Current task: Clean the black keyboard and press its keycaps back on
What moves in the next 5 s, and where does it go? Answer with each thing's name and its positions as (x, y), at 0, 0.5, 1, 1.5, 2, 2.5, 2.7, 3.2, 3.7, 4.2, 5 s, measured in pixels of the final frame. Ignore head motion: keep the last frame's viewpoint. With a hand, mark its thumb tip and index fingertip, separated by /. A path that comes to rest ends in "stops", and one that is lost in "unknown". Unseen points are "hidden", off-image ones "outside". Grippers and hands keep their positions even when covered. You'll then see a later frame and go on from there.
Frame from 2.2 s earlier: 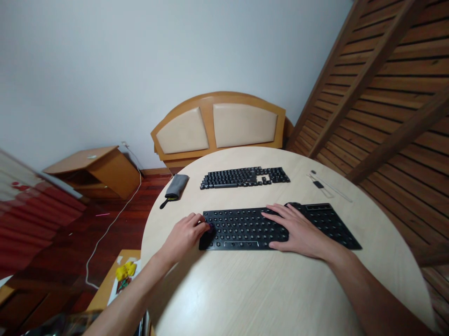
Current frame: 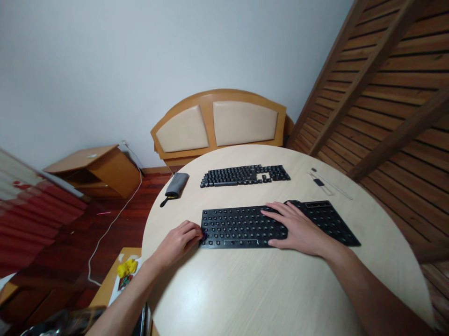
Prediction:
purple cleaning cloth: (203, 237) (209, 239) (203, 225) (202, 228) (253, 220) (248, 223) (246, 222) (275, 215) (262, 216) (259, 219) (258, 219)
left hand: (199, 235)/(202, 238) (205, 243)/(210, 242) (197, 225)/(202, 226) (199, 229)/(200, 233) (251, 219)/(253, 218) (240, 229)/(244, 225) (239, 227)/(242, 224) (272, 216)/(276, 213) (257, 217)/(261, 217) (248, 212)/(247, 217) (246, 213)/(245, 220)
right hand: (270, 242)/(262, 213) (270, 241)/(261, 212) (269, 241)/(261, 212) (265, 240)/(262, 203) (263, 223)/(259, 209) (289, 210)/(280, 211) (287, 212)/(276, 214) (286, 208)/(280, 207) (277, 210)/(274, 208) (265, 221)/(259, 217) (265, 222)/(258, 218)

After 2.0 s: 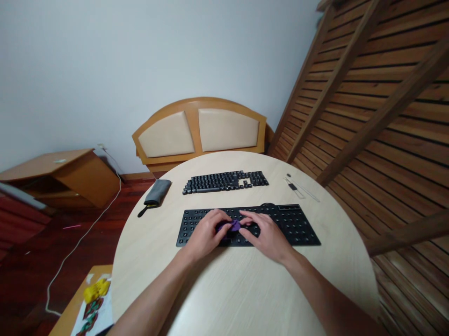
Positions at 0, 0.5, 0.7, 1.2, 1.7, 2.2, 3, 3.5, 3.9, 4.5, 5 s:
purple cleaning cloth: (232, 226) (228, 229) (227, 228) (253, 219) (241, 221) (238, 224) (237, 225) (249, 221) (262, 211) (271, 244) (286, 250)
left hand: (230, 225)/(232, 224) (220, 235)/(224, 231) (220, 233)/(223, 230) (250, 221)/(254, 217) (236, 222)/(240, 222) (226, 218)/(226, 223) (224, 219)/(225, 226) (224, 219)/(221, 226) (223, 221)/(227, 218) (228, 225)/(228, 211) (227, 225)/(227, 212)
right hand: (241, 228)/(238, 215) (266, 214)/(258, 215) (264, 216)/(255, 218) (264, 211)/(259, 211) (255, 214)/(252, 213) (244, 226)/(238, 222) (244, 227)/(237, 223) (243, 227)/(242, 214) (264, 212)/(254, 208) (274, 253)/(263, 254) (298, 257)/(286, 255)

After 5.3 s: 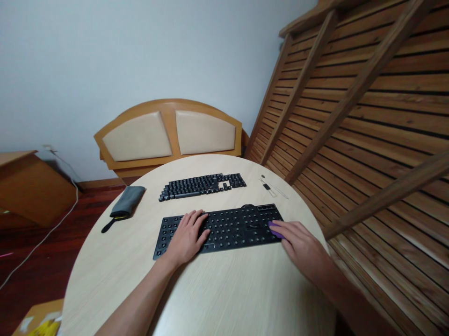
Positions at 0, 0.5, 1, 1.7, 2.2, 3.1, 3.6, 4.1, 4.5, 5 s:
purple cleaning cloth: (276, 230) (260, 207) (248, 209) (218, 227) (218, 226) (209, 235) stops
left hand: (208, 230)/(208, 216) (208, 230)/(208, 215) (208, 228)/(208, 213) (205, 226)/(208, 223) (210, 229)/(211, 231) (204, 233)/(202, 232) (199, 243)/(198, 246) (202, 250)/(201, 251) (206, 251)/(201, 252) (190, 228)/(190, 228)
right hand: (283, 235)/(269, 229) (271, 213)/(255, 206) (247, 206)/(244, 204) (228, 215)/(225, 217) (227, 224)/(224, 227) (222, 229)/(218, 225) (218, 226)/(216, 227) (224, 232)/(220, 234) (226, 240)/(226, 241) (210, 217)/(209, 214)

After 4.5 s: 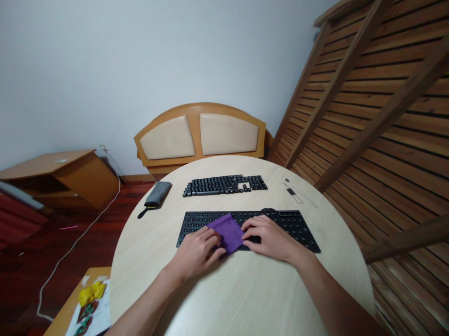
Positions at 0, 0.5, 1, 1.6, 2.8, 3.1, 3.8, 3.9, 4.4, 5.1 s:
purple cleaning cloth: (227, 232) (226, 236) (227, 228) (231, 233) (232, 232) (227, 231) (216, 212) (217, 213) (208, 208) (209, 219)
left hand: (223, 248)/(219, 248) (209, 225)/(209, 225) (210, 214)/(211, 210) (216, 239)/(220, 238) (217, 227)/(218, 221) (213, 224)/(213, 219) (189, 217)/(190, 212) stops
right hand: (244, 241)/(243, 242) (228, 216)/(227, 214) (234, 210)/(230, 206) (244, 230)/(240, 233) (240, 229)/(234, 221) (232, 228)/(228, 220) (215, 209)/(211, 207) (214, 211)/(213, 209) (205, 206)/(205, 205) (208, 218)/(207, 216)

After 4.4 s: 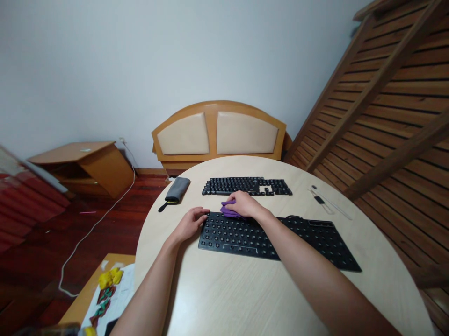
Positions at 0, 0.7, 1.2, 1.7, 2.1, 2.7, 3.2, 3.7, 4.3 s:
purple cleaning cloth: (230, 209) (231, 221) (285, 224) (302, 244) (306, 255) (287, 252) (287, 251) (295, 255) (286, 254)
left hand: (207, 215)/(210, 211) (207, 217)/(210, 212) (211, 218)/(210, 213) (212, 217)/(210, 213) (212, 218)/(210, 213) (212, 218)/(209, 213) (244, 255)/(239, 218) stops
right hand: (227, 207)/(226, 205) (230, 220)/(229, 217) (282, 223)/(281, 220) (295, 235)/(294, 234) (302, 245)/(301, 244) (282, 248)/(282, 246) (291, 248)/(286, 247) (295, 251)/(286, 252) (292, 254)/(285, 257)

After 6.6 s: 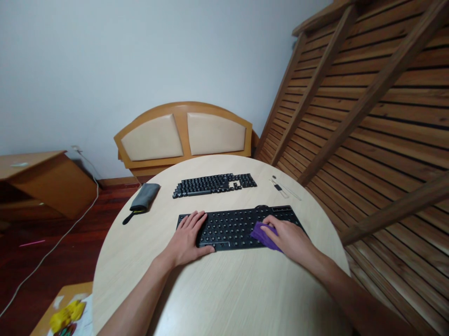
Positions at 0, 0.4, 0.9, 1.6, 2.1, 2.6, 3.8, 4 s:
purple cleaning cloth: (266, 236) (273, 225) (292, 182) stops
right hand: (263, 225)/(262, 227) (268, 213)/(268, 206) (288, 174)/(289, 168) (288, 183)/(287, 181) (289, 182)/(289, 183) (287, 186)/(284, 185) (242, 217)/(239, 204) (242, 218)/(240, 204)

